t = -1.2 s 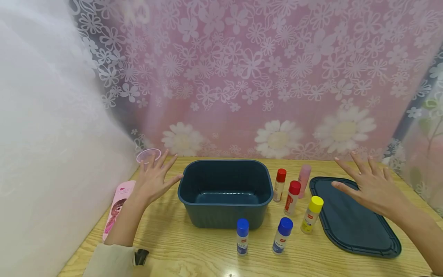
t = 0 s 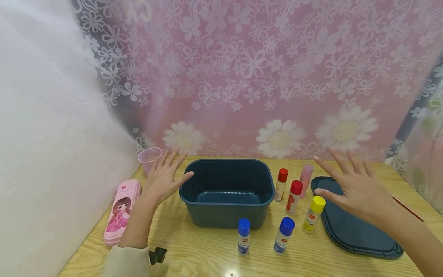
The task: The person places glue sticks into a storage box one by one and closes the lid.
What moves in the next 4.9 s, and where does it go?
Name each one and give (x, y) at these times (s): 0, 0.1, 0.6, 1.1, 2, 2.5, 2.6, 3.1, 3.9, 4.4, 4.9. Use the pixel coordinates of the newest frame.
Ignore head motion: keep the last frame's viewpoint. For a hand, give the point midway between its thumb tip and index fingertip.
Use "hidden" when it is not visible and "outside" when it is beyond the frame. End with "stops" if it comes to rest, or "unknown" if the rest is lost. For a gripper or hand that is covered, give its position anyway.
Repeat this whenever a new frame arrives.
blue-capped glue stick: (244, 236) (244, 236) (244, 236) (244, 236) (243, 236) (242, 237) (242, 236) (237, 216) (228, 177) (221, 165) (215, 176)
left hand: (195, 162) (195, 163) (196, 167) (194, 172) (194, 172) unknown
right hand: (319, 174) (313, 177) (277, 198) (250, 214) (242, 224) (242, 224) (242, 223) (241, 200) (232, 156) (223, 147) (217, 160)

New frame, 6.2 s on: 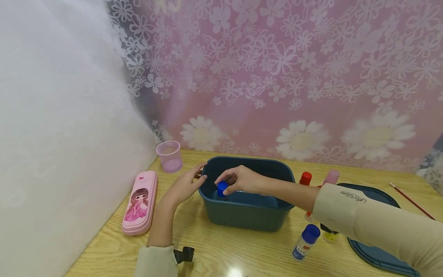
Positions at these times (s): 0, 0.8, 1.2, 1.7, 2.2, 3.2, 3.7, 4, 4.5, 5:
blue-capped glue stick: (306, 242) (306, 242) (306, 242) (306, 242) (306, 242) (307, 244) (307, 244) (308, 243) (307, 227) (302, 211)
right hand: (224, 188) (221, 193) (227, 185) (266, 176) (316, 190) (315, 226) (313, 229) (315, 227) (315, 209) (312, 189)

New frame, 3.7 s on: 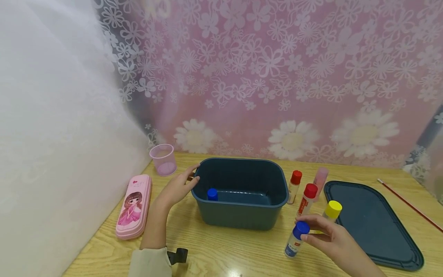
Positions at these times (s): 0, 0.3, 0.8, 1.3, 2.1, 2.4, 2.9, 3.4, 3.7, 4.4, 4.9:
blue-capped glue stick: (296, 239) (297, 238) (294, 222) (289, 205) (262, 179) (254, 173) (240, 179) (238, 186) (237, 189) (236, 194) (236, 195)
right hand: (303, 225) (304, 223) (304, 205) (299, 185) (270, 157) (259, 153) (243, 161) (240, 175) (239, 181) (238, 193) (238, 194)

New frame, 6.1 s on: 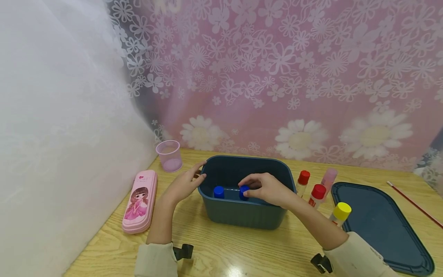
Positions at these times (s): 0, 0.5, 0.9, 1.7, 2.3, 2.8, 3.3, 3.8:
right hand: (246, 190) (245, 193) (246, 194) (285, 180) (343, 194) (344, 208) (342, 207) (343, 191)

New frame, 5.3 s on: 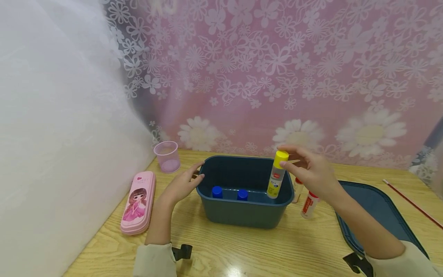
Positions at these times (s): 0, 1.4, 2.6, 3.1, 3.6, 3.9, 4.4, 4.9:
yellow glue stick: (278, 175) (268, 195) stops
red-capped white glue stick: (310, 204) (310, 204) (310, 204) (310, 204) (310, 204) (310, 204) (312, 200) (312, 191)
right hand: (285, 157) (270, 192) (270, 196) (275, 189) (308, 178) (318, 183) (317, 188) (320, 177)

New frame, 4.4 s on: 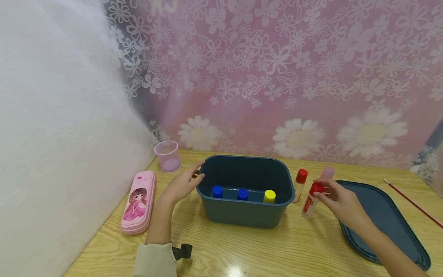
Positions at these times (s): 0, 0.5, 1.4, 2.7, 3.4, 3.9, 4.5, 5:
red-capped white glue stick: (312, 199) (313, 190) (296, 164) (230, 164) (216, 171) (217, 175) (220, 179) (218, 179)
right hand: (317, 187) (321, 177) (306, 145) (235, 148) (219, 160) (220, 170) (222, 177) (221, 178)

